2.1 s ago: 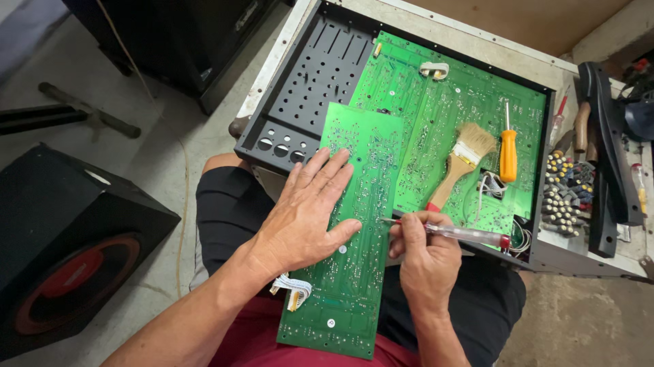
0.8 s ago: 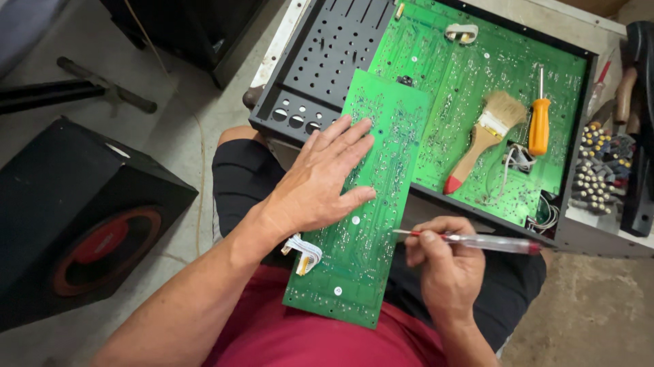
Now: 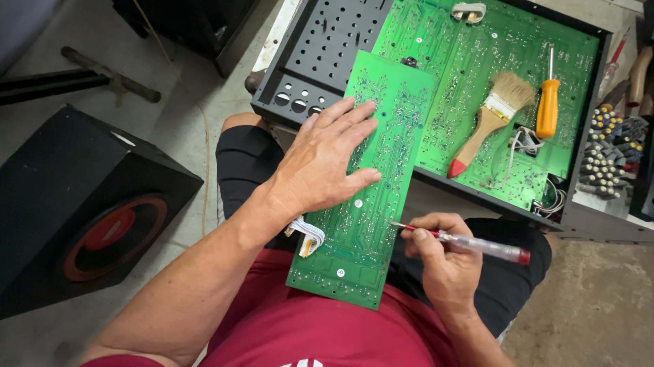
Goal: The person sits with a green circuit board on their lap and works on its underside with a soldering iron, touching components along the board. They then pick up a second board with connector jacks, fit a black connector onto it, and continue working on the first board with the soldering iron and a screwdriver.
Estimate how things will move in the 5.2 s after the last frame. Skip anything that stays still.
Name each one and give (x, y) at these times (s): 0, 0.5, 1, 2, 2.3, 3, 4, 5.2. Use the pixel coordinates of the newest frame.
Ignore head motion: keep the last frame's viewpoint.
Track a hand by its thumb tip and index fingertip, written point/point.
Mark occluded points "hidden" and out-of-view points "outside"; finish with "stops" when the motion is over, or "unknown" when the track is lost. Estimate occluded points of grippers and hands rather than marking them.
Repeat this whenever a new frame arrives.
long green circuit board: (366, 176) (365, 177) (363, 177) (365, 177) (367, 177) (369, 175) (369, 176) (346, 174)
clear tester screwdriver with red cap: (465, 242) (440, 261) (431, 258) (470, 251) (439, 242) (426, 240) (437, 235) (366, 270)
left hand: (375, 178)/(371, 122) (373, 180)/(370, 124) (374, 180)/(371, 122) (310, 161)/(303, 141) (291, 205)/(332, 229) (305, 199)/(361, 212) (327, 244)/(363, 227) (325, 257)/(352, 227)
right hand: (420, 231)/(421, 224) (391, 250)/(393, 242) (383, 246)/(385, 238) (428, 229)/(428, 220) (405, 224)/(419, 206) (389, 233)/(408, 202) (407, 223)/(406, 202) (349, 258)/(338, 241)

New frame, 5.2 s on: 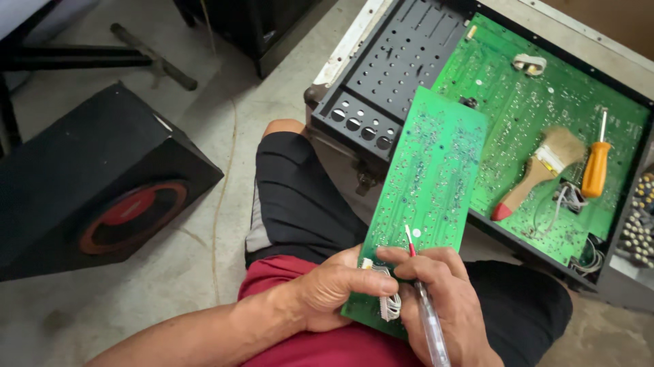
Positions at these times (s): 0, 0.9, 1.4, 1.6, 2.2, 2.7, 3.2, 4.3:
long green circuit board: (425, 207) (426, 209) (435, 211) (430, 210) (435, 213) (434, 214) (439, 212) (545, 84)
clear tester screwdriver with red cap: (425, 304) (528, 308) (547, 295) (535, 298) (523, 321) (519, 336) (486, 291) (568, 336)
left hand: (388, 284)/(412, 257) (384, 246)/(411, 258) (378, 232)/(398, 241) (371, 227)/(379, 235) (387, 222)/(396, 214) (376, 216)/(391, 217) (401, 213)/(408, 199) (486, 67)/(489, 57)
right hand: (404, 288)/(402, 270) (497, 273)/(487, 248) (521, 263)/(513, 247) (497, 268)/(497, 254) (495, 289)/(480, 273) (495, 298)/(499, 285) (466, 258)/(466, 238) (537, 304)/(567, 290)

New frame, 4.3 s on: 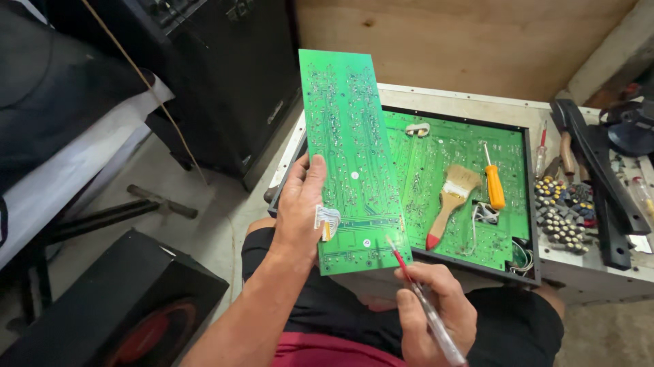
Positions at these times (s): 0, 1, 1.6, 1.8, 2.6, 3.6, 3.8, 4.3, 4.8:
long green circuit board: (352, 158) (350, 162) (350, 178) (354, 190) (338, 210) stops
clear tester screwdriver with red cap: (427, 306) (439, 302) (459, 296) (447, 299) (409, 297) (392, 299) (393, 291) (391, 289) (397, 289)
left hand: (315, 160)/(327, 151) (305, 164)/(324, 158) (305, 178)/(326, 170) (310, 188)/(332, 184) (303, 213)/(319, 208) (303, 217)/(318, 212) stops
right hand: (404, 290)/(414, 273) (418, 278)/(425, 274) (434, 275)/(444, 267) (420, 274)/(430, 270) (388, 283)/(394, 275) (372, 283)/(382, 277) (373, 276)/(383, 271) stops

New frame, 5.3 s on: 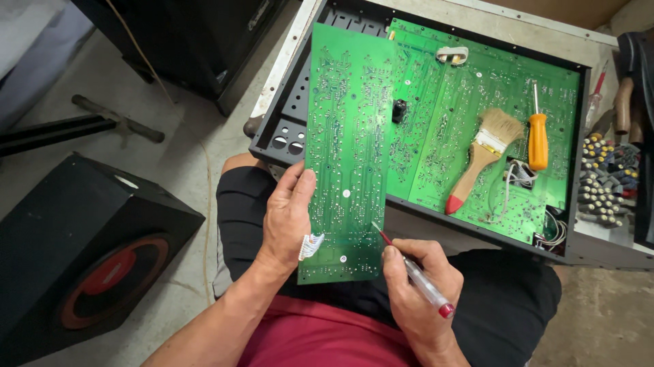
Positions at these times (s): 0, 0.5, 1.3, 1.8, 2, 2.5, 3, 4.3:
clear tester screwdriver with red cap: (413, 270) (412, 271) (413, 271) (402, 277) (403, 277) (421, 272) (439, 247) (436, 242)
right hand: (388, 248)/(398, 245) (388, 249)/(396, 245) (390, 250)/(396, 246) (380, 252)/(389, 247) (380, 253)/(389, 249) (396, 252)/(403, 246) (415, 242)/(416, 232) (396, 233)/(394, 227)

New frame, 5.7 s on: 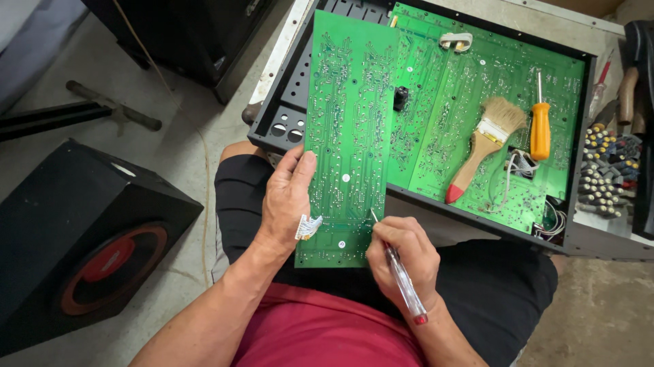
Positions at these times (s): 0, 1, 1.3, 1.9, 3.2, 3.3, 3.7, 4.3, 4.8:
long green circuit board: (347, 143) (360, 143) (364, 142) (363, 142) (356, 139) (355, 139) (350, 137) (350, 141) (353, 145)
clear tester screwdriver with red cap: (399, 269) (437, 242) (430, 241) (424, 241) (420, 256) (432, 249) (443, 250) (444, 244) (450, 248)
left hand: (309, 156)/(323, 144) (326, 165)/(332, 149) (333, 168)/(339, 148) (334, 167)/(339, 147) (321, 162)/(329, 147) (319, 161)/(328, 147) (307, 159)/(321, 143) stops
right hand: (376, 231)/(381, 226) (398, 220)/(400, 220) (391, 218)/(395, 220) (388, 221)/(391, 220) (383, 228)/(389, 225) (394, 224)/(397, 222) (401, 225)/(403, 224) (400, 225)/(400, 223) (405, 228)/(406, 229)

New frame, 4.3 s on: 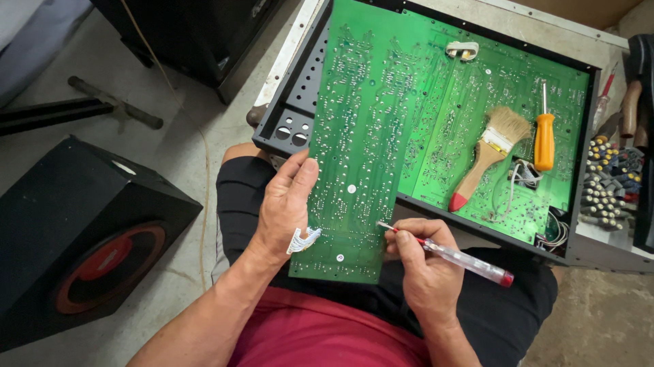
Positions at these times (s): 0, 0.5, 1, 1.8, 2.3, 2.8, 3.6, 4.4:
long green circuit board: (357, 147) (359, 151) (368, 158) (369, 163) (367, 162) (365, 160) (370, 158) (376, 155)
clear tester screwdriver with red cap: (448, 253) (455, 257) (456, 251) (459, 243) (465, 254) (456, 253) (445, 282) (421, 285)
left hand: (311, 164)/(327, 150) (312, 163)/(330, 152) (331, 162)/(345, 155) (362, 299)/(377, 227) (345, 260)/(362, 221) (349, 260)/(366, 220) (360, 261)/(374, 219) (366, 261)/(379, 223)
right hand: (404, 233)/(404, 230) (409, 236)/(410, 237) (413, 230)/(415, 228) (419, 225)/(414, 223) (418, 234)/(419, 228) (409, 234)/(412, 230) (406, 247)/(418, 244) (398, 241)/(411, 242)

